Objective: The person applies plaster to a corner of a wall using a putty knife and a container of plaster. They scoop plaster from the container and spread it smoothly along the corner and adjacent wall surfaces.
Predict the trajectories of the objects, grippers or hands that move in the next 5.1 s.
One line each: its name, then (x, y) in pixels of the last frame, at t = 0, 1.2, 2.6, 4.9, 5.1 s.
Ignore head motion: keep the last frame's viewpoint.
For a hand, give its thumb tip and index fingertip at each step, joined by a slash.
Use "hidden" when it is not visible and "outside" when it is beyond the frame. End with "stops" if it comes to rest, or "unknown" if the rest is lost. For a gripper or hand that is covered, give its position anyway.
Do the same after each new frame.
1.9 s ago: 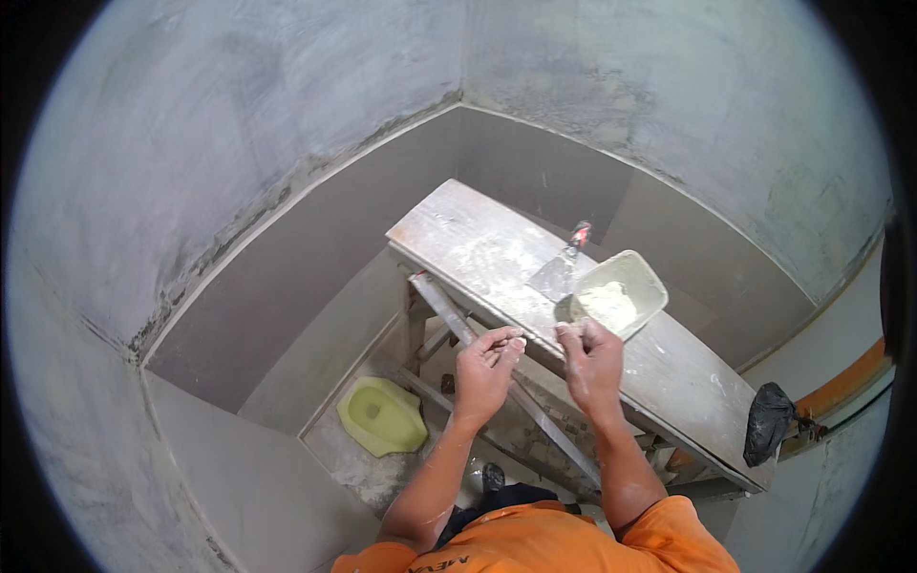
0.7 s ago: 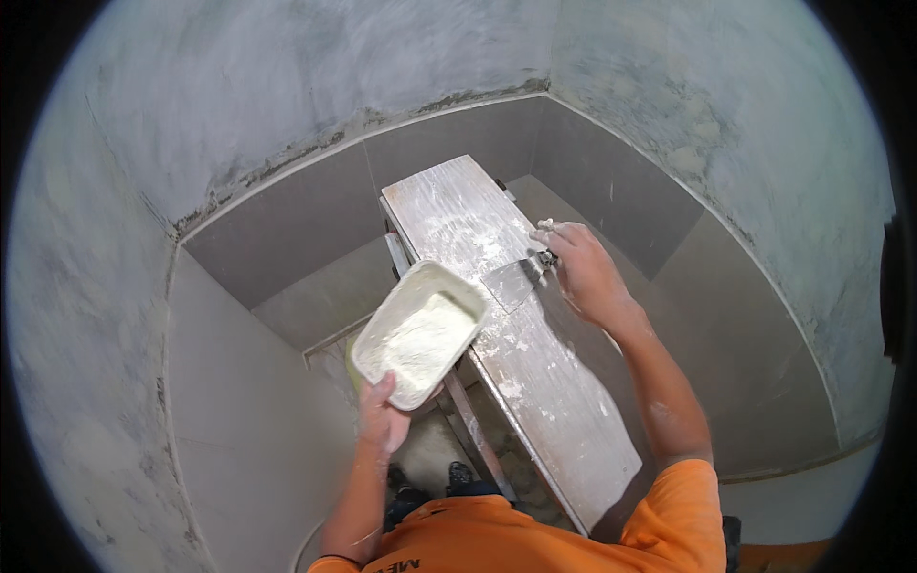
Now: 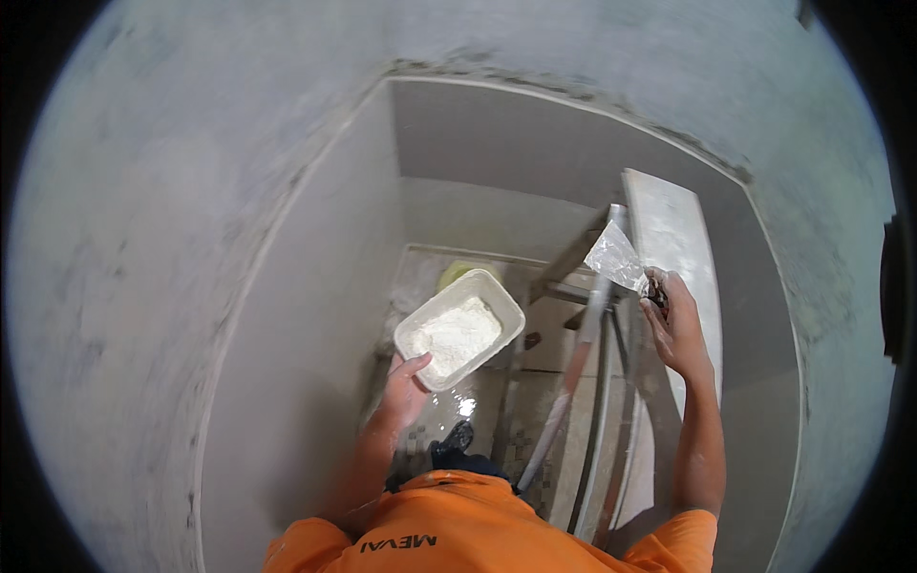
white plastic plaster tub: (458, 329) (335, 457) (335, 444) (362, 443) (362, 443)
metal putty knife: (629, 269) (319, 441) (321, 446) (403, 445) (404, 447)
left hand: (426, 356)/(426, 328) (344, 465)/(341, 447) (345, 450)/(336, 433) (331, 427)/(358, 414) (330, 428)/(357, 416)
right hand: (646, 304)/(647, 274) (315, 468)/(318, 460) (320, 469)/(321, 459) (430, 477)/(424, 452) (431, 479)/(425, 454)

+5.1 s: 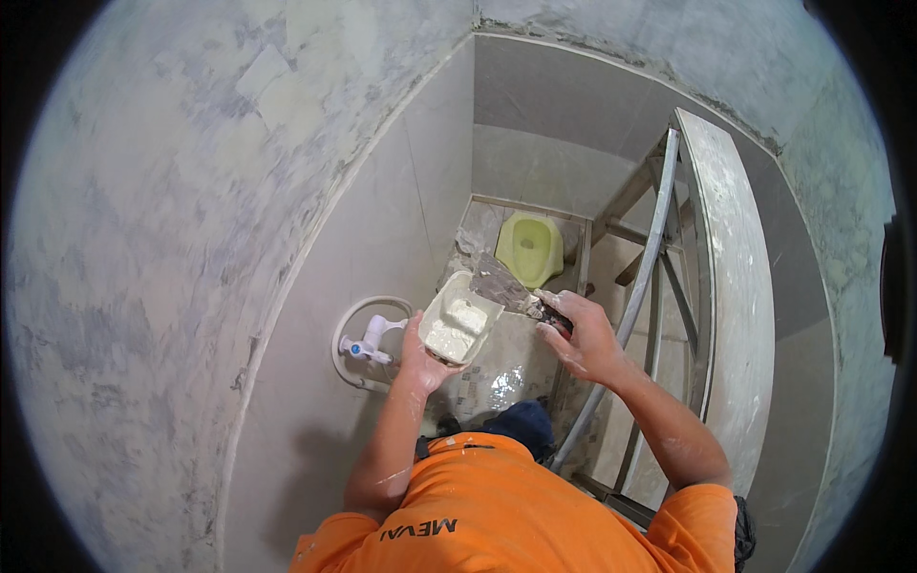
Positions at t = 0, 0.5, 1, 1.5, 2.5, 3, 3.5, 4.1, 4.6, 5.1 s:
white plastic plaster tub: (460, 318) (464, 324) (484, 315) (490, 303) (489, 303) (489, 307) (492, 302) (481, 303) (470, 300) (483, 277)
metal putty knife: (517, 295) (518, 302) (524, 306) (524, 296) (515, 297) (515, 300) (517, 291) (543, 262) (540, 277) (503, 307)
left hand: (421, 313)/(449, 310) (426, 312)/(456, 317) (436, 309)/(465, 307) (433, 307)/(462, 297) (432, 306)/(466, 299) (430, 311)/(457, 301) (429, 305)/(459, 293) (425, 305)/(462, 298) (408, 309)/(441, 294) (413, 317)/(456, 289)
right hand: (546, 331)/(541, 298) (547, 333)/(547, 313) (550, 336)/(551, 324) (558, 337)/(544, 312) (548, 335)/(538, 310) (556, 333)/(542, 309) (557, 325)/(542, 303) (564, 303)/(559, 287) (567, 305)/(559, 310) (549, 342)/(541, 313)

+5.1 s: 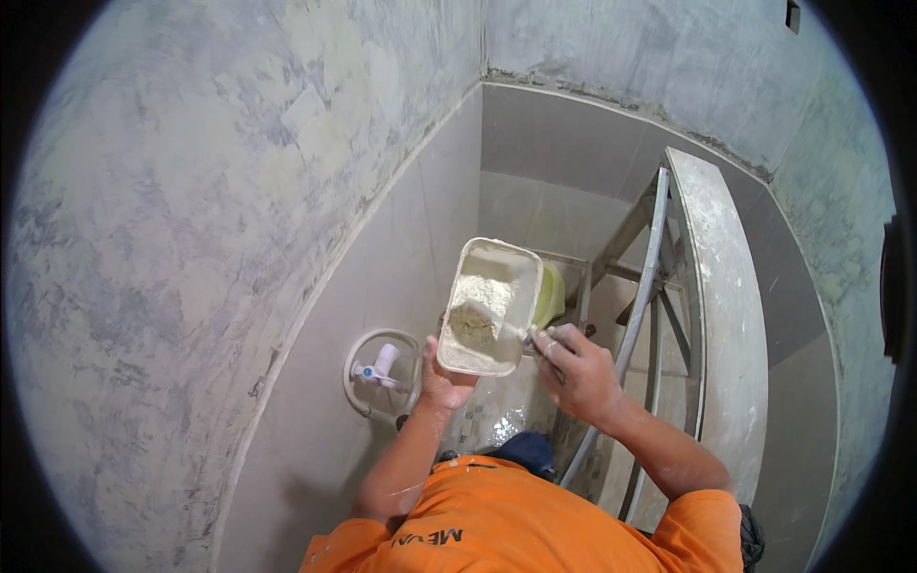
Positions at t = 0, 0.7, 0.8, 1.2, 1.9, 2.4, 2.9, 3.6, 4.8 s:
white plastic plaster tub: (490, 307) (471, 332) (473, 351) (438, 393) (416, 399) (420, 399) (424, 400) (467, 348) (522, 334)
metal putty knife: (509, 329) (516, 326) (516, 331) (464, 360) (399, 327) (403, 343) (408, 356) (524, 328) (525, 356)
left hand: (426, 341)/(466, 318) (432, 346)/(459, 330) (436, 356)/(461, 344) (415, 397)/(435, 386) (392, 396)/(409, 382) (402, 395)/(419, 381) (403, 397)/(423, 385) (442, 353)/(461, 337) (482, 336)/(506, 332)
right hand: (550, 361)/(543, 333) (546, 363)/(539, 337) (544, 366)/(534, 342) (470, 391)/(469, 376) (408, 360)/(415, 358) (414, 378)/(414, 371) (422, 386)/(419, 373) (555, 358)/(552, 326) (549, 388)/(545, 369)

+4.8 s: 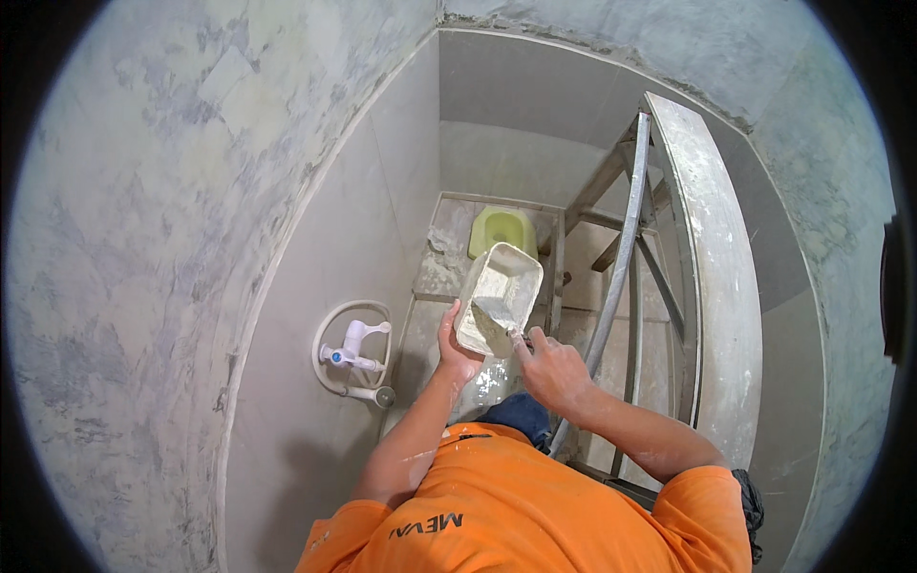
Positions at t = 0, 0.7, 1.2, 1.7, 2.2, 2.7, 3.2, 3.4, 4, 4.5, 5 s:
white plastic plaster tub: (499, 298) (490, 300) (473, 298) (450, 322) (405, 369) (398, 375) (396, 367) (399, 366) (411, 345) (449, 336) (464, 315)
metal putty knife: (504, 324) (491, 331) (493, 328) (450, 349) (396, 382) (382, 380) (379, 381) (382, 372) (403, 373) (452, 359) (499, 293)
left hand: (454, 304)/(480, 297) (447, 306)/(472, 296) (435, 309)/(457, 295) (417, 334)/(439, 320) (384, 377)/(398, 359) (375, 374)/(388, 355) (374, 372)/(387, 354) (373, 368)/(388, 348) (390, 363)/(404, 347) (424, 347)/(442, 333) (423, 311)/(448, 307)
right hand: (534, 358)/(527, 336) (528, 356)/(524, 341) (537, 356)/(521, 341) (483, 367)/(471, 356) (408, 374)/(391, 353) (376, 351)/(382, 344) (386, 369)/(383, 360) (380, 349)/(381, 342) (415, 372)/(411, 354) (469, 373)/(477, 362) (532, 327)/(534, 303)

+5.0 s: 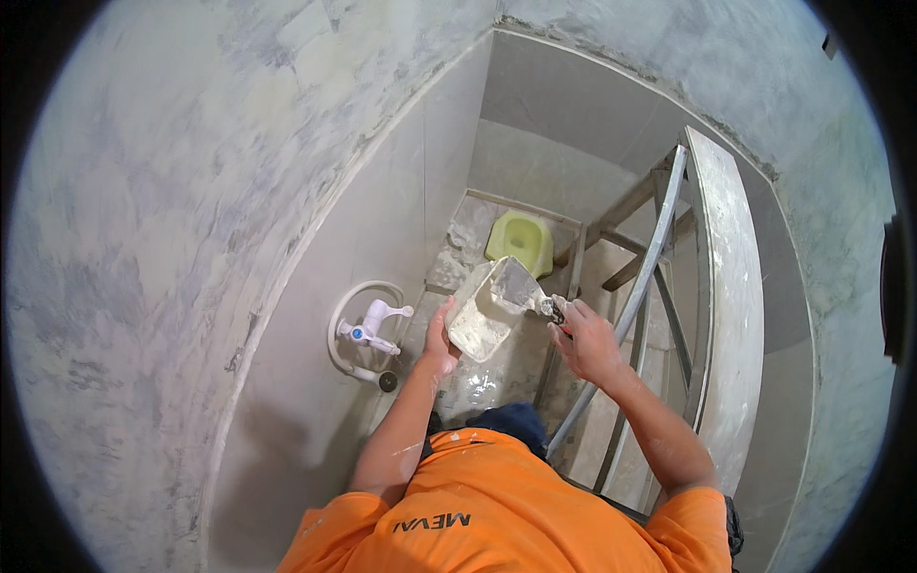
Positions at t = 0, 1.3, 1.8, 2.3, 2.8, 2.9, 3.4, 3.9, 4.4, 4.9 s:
white plastic plaster tub: (486, 311) (462, 299) (473, 296) (494, 298) (479, 291) (473, 290) (485, 291) (475, 290) (475, 289) (467, 290)
metal putty knife: (529, 294) (526, 294) (531, 287) (502, 336) (499, 322) (506, 331) (510, 313) (495, 324) (485, 339) (487, 334)
left hand: (447, 300)/(470, 301) (428, 289)/(432, 288) (437, 288)/(447, 287) (450, 300)/(479, 292) (428, 296)/(458, 282) (424, 296)/(453, 280) (433, 296)/(458, 285) (426, 301)/(452, 288) (423, 299)/(447, 287) (419, 301)/(443, 286)
right hand: (555, 330)/(560, 308) (551, 329)/(558, 315) (557, 326)/(555, 310) (540, 373)/(530, 345) (535, 361)/(527, 341) (545, 362)/(537, 344) (537, 357)/(533, 335) (527, 364)/(523, 343) (521, 372)/(521, 360) (517, 370)/(517, 358)

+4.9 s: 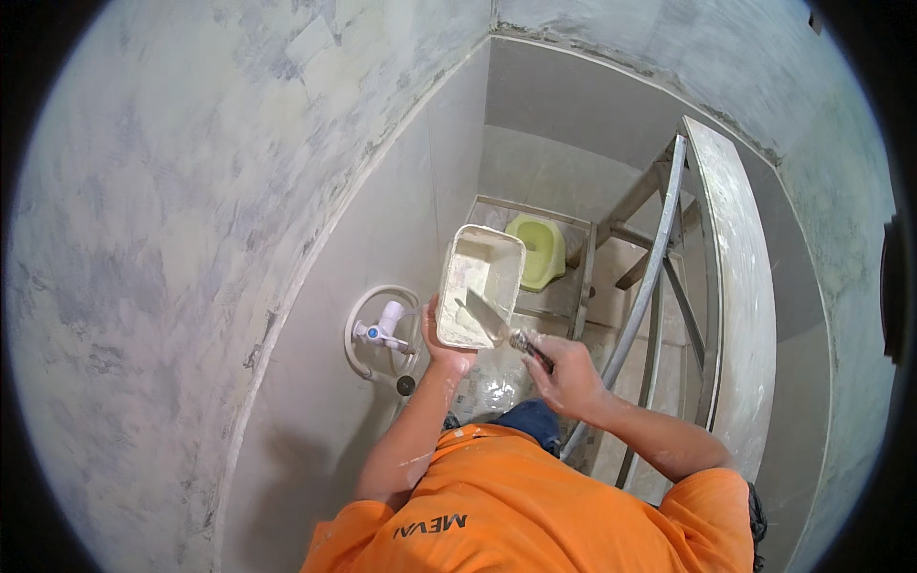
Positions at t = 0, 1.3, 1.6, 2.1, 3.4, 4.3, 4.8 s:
white plastic plaster tub: (480, 286) (494, 297) (489, 296) (500, 290) (516, 319) (511, 308) (526, 322)
metal putty knife: (500, 325) (521, 318) (508, 340) (515, 311) (521, 338) (534, 316) (546, 309)
left hand: (434, 298)/(457, 283) (448, 306)/(473, 293) (443, 307)/(469, 293) (457, 306)/(484, 291) (468, 310)/(496, 310) (468, 307)/(495, 302) (484, 311)/(509, 315)
right hand: (531, 359)/(531, 349) (539, 361)/(546, 355) (522, 372)/(526, 382) (540, 350)/(537, 332) (568, 363)/(541, 342) (571, 359)/(557, 335) (571, 343)/(567, 326)

